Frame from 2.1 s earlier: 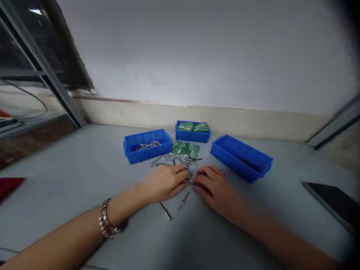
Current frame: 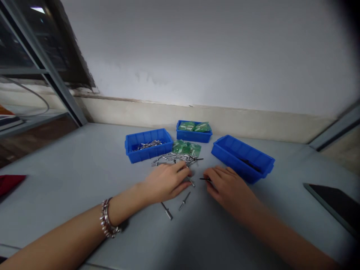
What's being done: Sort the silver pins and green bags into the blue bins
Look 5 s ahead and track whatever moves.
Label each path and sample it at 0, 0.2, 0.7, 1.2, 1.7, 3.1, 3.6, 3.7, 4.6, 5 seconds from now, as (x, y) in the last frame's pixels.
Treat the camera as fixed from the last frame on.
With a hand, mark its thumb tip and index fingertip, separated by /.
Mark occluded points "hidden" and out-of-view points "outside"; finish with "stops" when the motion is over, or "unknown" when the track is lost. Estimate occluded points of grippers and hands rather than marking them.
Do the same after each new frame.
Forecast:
black pin: (206, 179) (198, 184) (197, 184) (193, 183) (194, 183) (195, 180) (196, 180) (194, 180) (196, 177) (197, 178)
left hand: (191, 183)/(189, 176) (193, 189)/(188, 184) (192, 188)/(187, 186) (193, 187)/(189, 181) (191, 186)/(189, 183) (191, 183)/(189, 181) stops
right hand: (210, 181)/(206, 181) (204, 185)/(200, 186) (201, 187)/(197, 187) (199, 185)/(197, 186) (200, 184)/(198, 187) (199, 181)/(197, 181) (199, 182)/(197, 182) (199, 182)/(197, 183) (199, 181)/(196, 177) (201, 180)/(196, 180)

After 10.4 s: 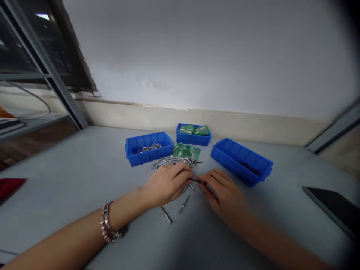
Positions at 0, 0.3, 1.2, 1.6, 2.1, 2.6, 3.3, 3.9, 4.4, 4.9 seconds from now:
black pin: (197, 181) (195, 181) (198, 181) (195, 182) (196, 182) (197, 182) (197, 181) (195, 182) (198, 180) (235, 156)
right hand: (200, 184)/(196, 182) (200, 184)/(197, 184) (199, 184)/(195, 183) (200, 184)/(197, 185) (200, 182)/(197, 186) (198, 185)/(196, 183) (200, 184)/(195, 182) (200, 183)/(196, 185) (202, 182)/(197, 182) (235, 156)/(235, 155)

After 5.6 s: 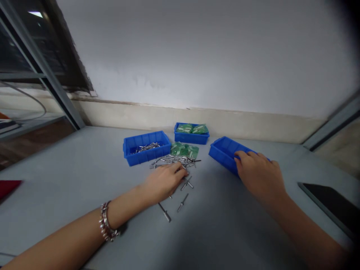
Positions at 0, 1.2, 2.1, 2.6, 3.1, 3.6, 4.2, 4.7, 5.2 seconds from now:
silver pin: (190, 184) (191, 182) (192, 180) (194, 180) (195, 178) stops
left hand: (183, 178)/(186, 175) (188, 189)/(188, 182) (185, 178)/(186, 174) (186, 181)/(186, 179) (186, 176)/(185, 176) stops
right hand: (238, 159)/(237, 159) (199, 184)/(196, 186) (201, 180)/(200, 182) (200, 180)/(198, 183) (201, 181)/(196, 178) (200, 178)/(197, 180) (200, 178)/(197, 180) (200, 177)/(196, 180) (200, 177)/(197, 183)

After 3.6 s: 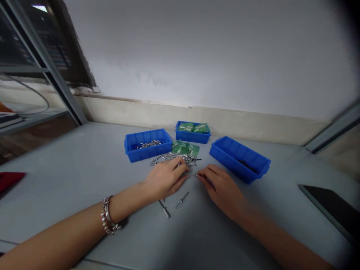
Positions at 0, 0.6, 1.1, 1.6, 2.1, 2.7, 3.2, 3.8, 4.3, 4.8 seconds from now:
right hand: (201, 176)/(197, 178) (201, 176)/(197, 178) (201, 175)/(196, 178) (200, 175)/(197, 182) (200, 176)/(196, 175) (199, 178)/(196, 181) (199, 180)/(195, 182) (199, 179)/(198, 186) (200, 178)/(197, 185) (197, 180)/(195, 183)

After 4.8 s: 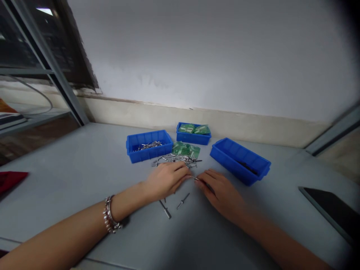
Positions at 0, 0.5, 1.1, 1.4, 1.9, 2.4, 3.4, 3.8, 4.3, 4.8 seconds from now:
silver pin: (193, 178) (158, 139) hidden hidden hidden hidden hidden hidden hidden hidden
black pin: (198, 160) (198, 160) (198, 160) (197, 163) (203, 172) (200, 175) (196, 181) stops
left hand: (190, 177)/(187, 178) (157, 138)/(155, 138) (175, 167)/(184, 162) (176, 168)/(183, 166) (177, 168)/(181, 168) (186, 177)/(189, 173) (191, 182)/(191, 179) (191, 183)/(191, 179) (191, 181)/(192, 176) (192, 179)/(192, 176)
right hand: (198, 181)/(196, 184) (202, 183)/(194, 176) (202, 172)/(196, 162) (201, 175)/(195, 167) (205, 173)/(201, 174) (205, 177)/(199, 174) (197, 183)/(194, 181) (197, 183)/(194, 185) (198, 181)/(196, 187) (195, 184)/(192, 181)

